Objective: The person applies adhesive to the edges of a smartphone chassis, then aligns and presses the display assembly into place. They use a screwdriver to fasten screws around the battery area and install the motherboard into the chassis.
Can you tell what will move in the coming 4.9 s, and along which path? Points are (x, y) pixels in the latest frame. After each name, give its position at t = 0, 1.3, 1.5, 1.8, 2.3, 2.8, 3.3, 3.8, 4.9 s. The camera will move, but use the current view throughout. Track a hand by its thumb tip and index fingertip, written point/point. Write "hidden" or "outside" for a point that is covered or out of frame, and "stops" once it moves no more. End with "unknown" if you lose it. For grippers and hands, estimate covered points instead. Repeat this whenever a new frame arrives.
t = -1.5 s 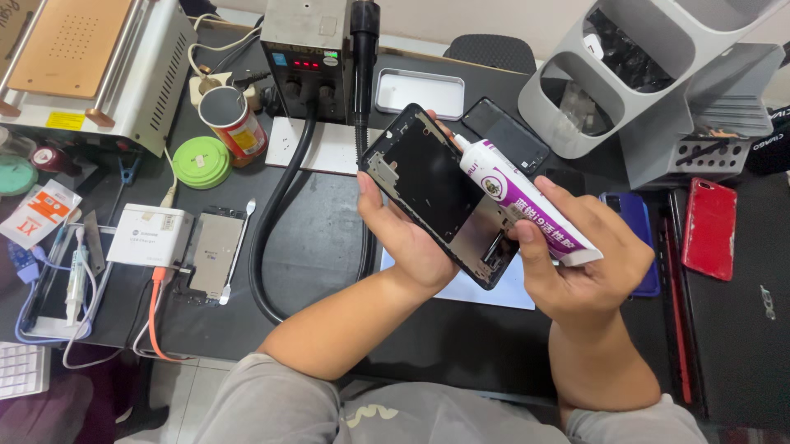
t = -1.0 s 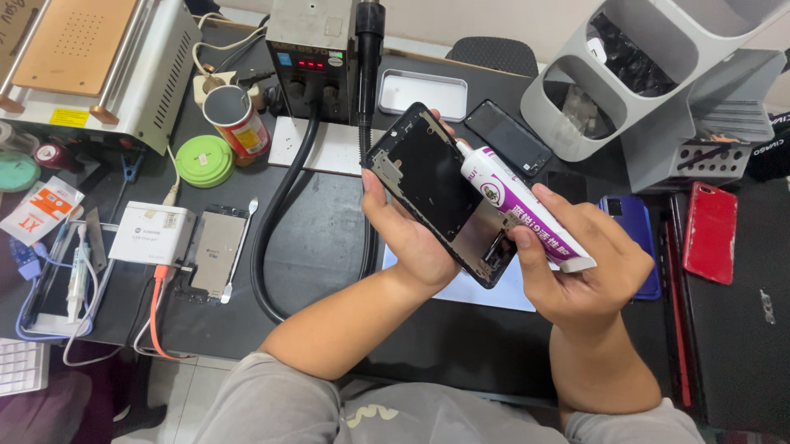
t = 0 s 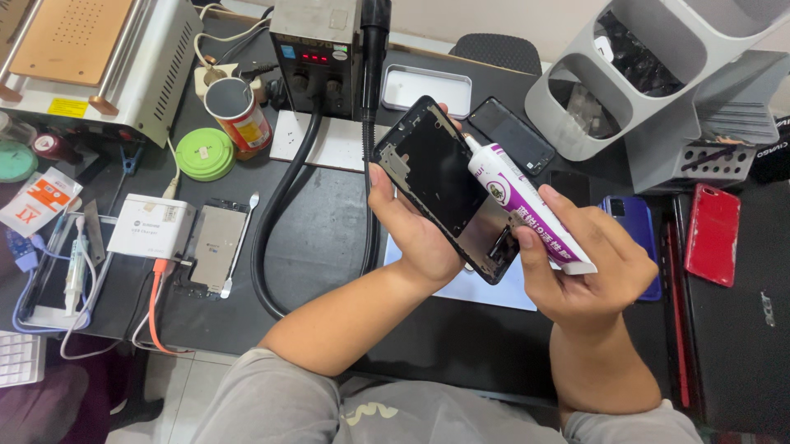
black smartphone chassis: (448, 189) (422, 252) (440, 241) (441, 233) (434, 226) stops
white and purple glue tube: (525, 208) (574, 310) (551, 289) (499, 245) (485, 232) (482, 232) (484, 235) (481, 238) (482, 243)
left hand: (366, 165)/(440, 112) (365, 221)/(422, 195) (384, 213)/(442, 189) (380, 202)/(445, 181) (377, 196)/(437, 174) (385, 199)/(441, 178) (391, 205)/(442, 185) (390, 205)/(443, 180) (386, 202)/(439, 179)
right hand: (522, 218)/(552, 187) (576, 329)/(578, 309) (548, 306)/(558, 277) (505, 264)/(512, 230) (492, 254)/(497, 219) (492, 256)/(495, 220) (493, 262)/(496, 221) (493, 264)/(495, 222) (493, 269)/(496, 228)

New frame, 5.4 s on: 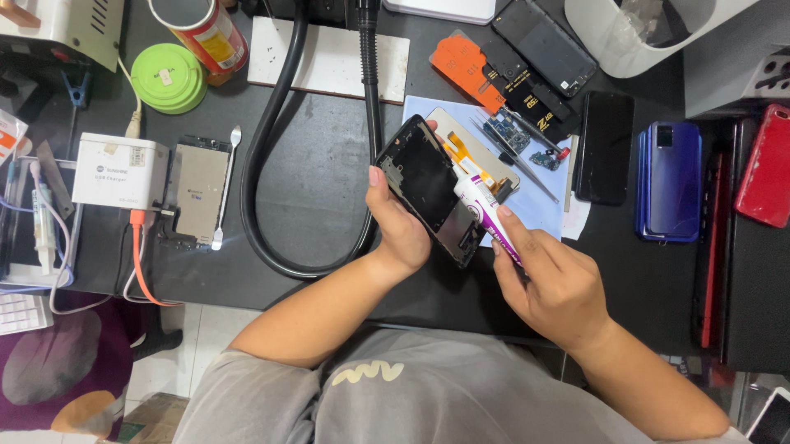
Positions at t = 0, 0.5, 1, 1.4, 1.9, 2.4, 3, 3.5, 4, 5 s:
black smartphone chassis: (430, 190) (425, 188) (419, 184) (418, 181) (418, 181) (413, 177) (410, 175) (409, 178) (416, 150) (406, 122)
white and purple glue tube: (488, 217) (488, 220) (489, 223) (492, 226) (493, 230) (495, 234) (495, 237) (559, 235) (601, 240) (515, 203)
left hand: (368, 163)/(434, 124) (363, 159)/(429, 121) (357, 159)/(422, 120) (357, 157)/(419, 120) (357, 158)/(419, 119) (351, 155)/(410, 115) (348, 154)/(406, 114) (339, 133)/(407, 110) (359, 97)/(455, 93) (353, 78)/(426, 81)
right hand: (498, 243)/(504, 203) (498, 246)/(502, 205) (500, 250)/(503, 210) (499, 251)/(504, 214) (502, 255)/(506, 218) (503, 257)/(507, 222) (502, 260)/(506, 224) (556, 248)/(569, 215) (642, 253)/(605, 226) (520, 216)/(523, 190)

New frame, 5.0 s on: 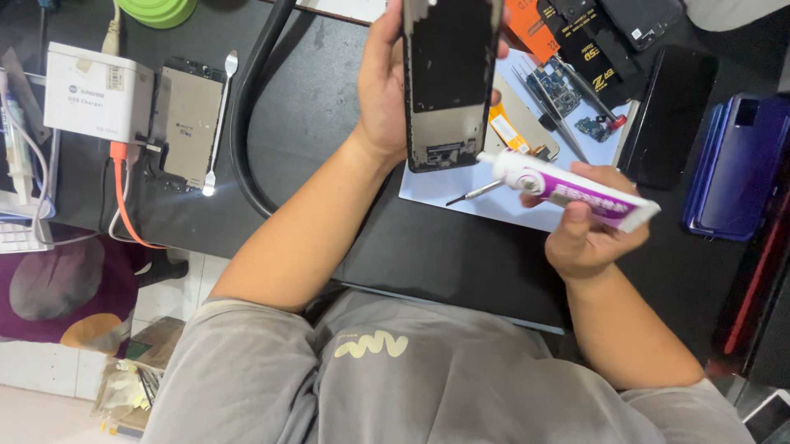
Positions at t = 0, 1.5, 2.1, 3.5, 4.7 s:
black smartphone chassis: (448, 72) (415, 84) (422, 85) (419, 85) (416, 83)
white and purple glue tube: (568, 191) (543, 175) (542, 172) stops
left hand: (387, 3)/(484, 17) (336, 65)/(415, 26) (345, 65)/(426, 28) (340, 71)/(409, 16) (339, 69)/(411, 20)
right hand: (573, 210)/(579, 174) (540, 188)/(571, 164) (533, 185)/(563, 162) stops

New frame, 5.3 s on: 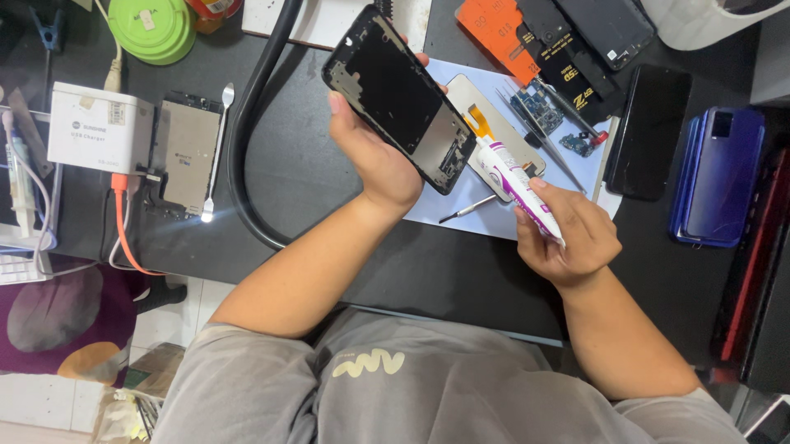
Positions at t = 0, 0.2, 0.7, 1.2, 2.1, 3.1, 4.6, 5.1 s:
black smartphone chassis: (400, 99) (403, 99) (404, 97) (404, 99) (404, 97) (401, 95) (400, 103) (297, 82)
white and purple glue tube: (520, 189) (525, 188) (526, 189) (526, 189) (528, 192) (623, 136) (463, 91) (366, 64)
left hand: (328, 95)/(396, 51) (334, 101)/(400, 52) (337, 101)/(400, 52) (336, 104)/(402, 54) (337, 101)/(402, 54) (317, 56)/(408, 28) (317, 50)/(439, 48) (188, 45)/(302, 18)
right hand: (518, 198)/(539, 180) (525, 195)/(547, 177) (524, 200)/(547, 179) (522, 200)/(545, 178) (526, 202)/(548, 183) (599, 164)/(636, 134) (640, 126)/(650, 117) (582, 136)/(598, 132)

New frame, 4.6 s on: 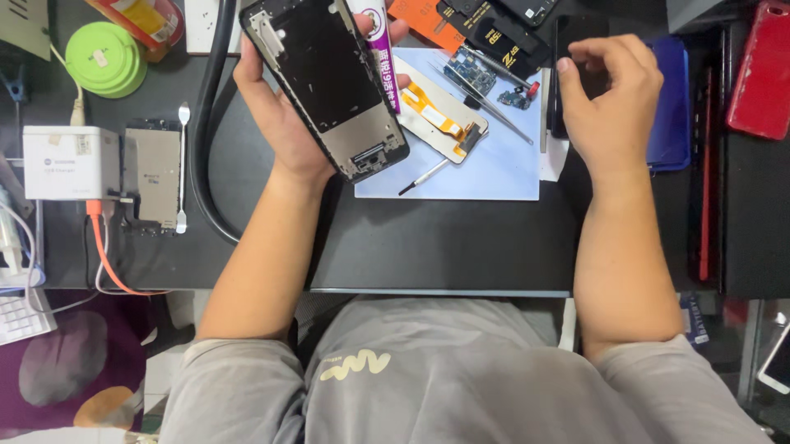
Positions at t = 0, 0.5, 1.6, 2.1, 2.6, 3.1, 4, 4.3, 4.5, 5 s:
black smartphone chassis: (326, 76) (228, 73) (386, 144) (399, 158) (402, 160) stops
white and purple glue tube: (381, 55) (291, 48) (438, 127) (452, 146) (454, 152) (456, 150) (457, 152) stops
small black glue cap: hidden hidden hidden (511, 92) (514, 119) (515, 120) (516, 122) (516, 125) (515, 125) (515, 101)
left hand: (236, 36)/(348, 17) (118, 50)/(219, 11) (335, 81)/(430, 88) (366, 99)/(446, 121) (375, 106)/(450, 133) (373, 112)/(447, 139) (373, 111)/(447, 138) (374, 111)/(445, 140) stops
right hand: (572, 69)/(578, 58) (522, 90)/(534, 83) (489, 122)/(485, 110) (510, 98)/(515, 88) (521, 115)/(521, 112) (521, 116)/(524, 114) (523, 120)/(522, 118) (523, 120)/(521, 121) (522, 121)/(521, 122) (520, 111)/(527, 105)

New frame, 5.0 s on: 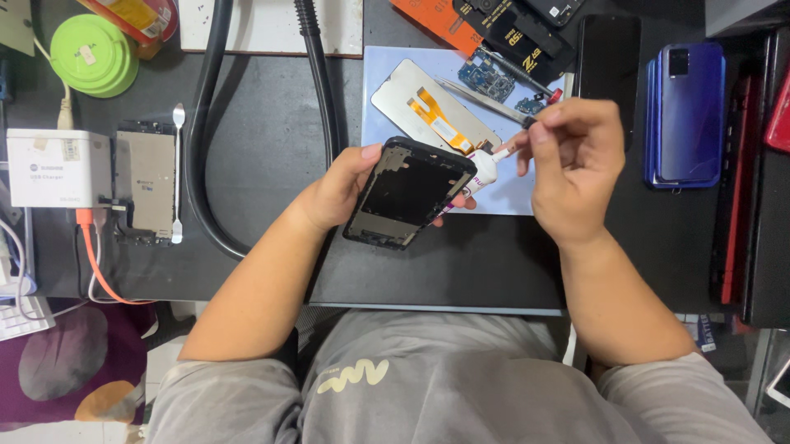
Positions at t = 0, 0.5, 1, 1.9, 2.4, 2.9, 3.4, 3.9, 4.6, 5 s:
black smartphone chassis: (409, 192) (373, 173) (406, 209) (419, 225) (420, 222) (395, 185) (402, 185) stops
white and purple glue tube: (472, 179) (441, 154) (465, 176) (477, 194) (477, 191) (462, 153) (466, 173) (474, 181) (474, 170) (472, 176)
small black glue cap: (530, 122) (544, 130) (560, 137) (571, 167) (533, 171) (496, 117) (504, 133) (510, 153) (511, 134) (507, 134)
left hand: (378, 143)/(459, 162) (311, 114)/(415, 141) (356, 194)/(450, 210) (368, 214)/(458, 227) (374, 207)/(459, 210) (339, 138)/(451, 135) (354, 121)/(457, 147) (366, 127)/(463, 154) (363, 117)/(465, 141) (362, 115)/(463, 138)
right hand: (535, 133)/(543, 128) (529, 156)/(528, 145) (574, 139)/(571, 134) (578, 166)/(600, 152) (527, 170)/(550, 156) (583, 115)/(573, 145) (558, 122)/(519, 99) (527, 149)/(511, 154) (518, 140)/(507, 150) (515, 146)/(481, 129)

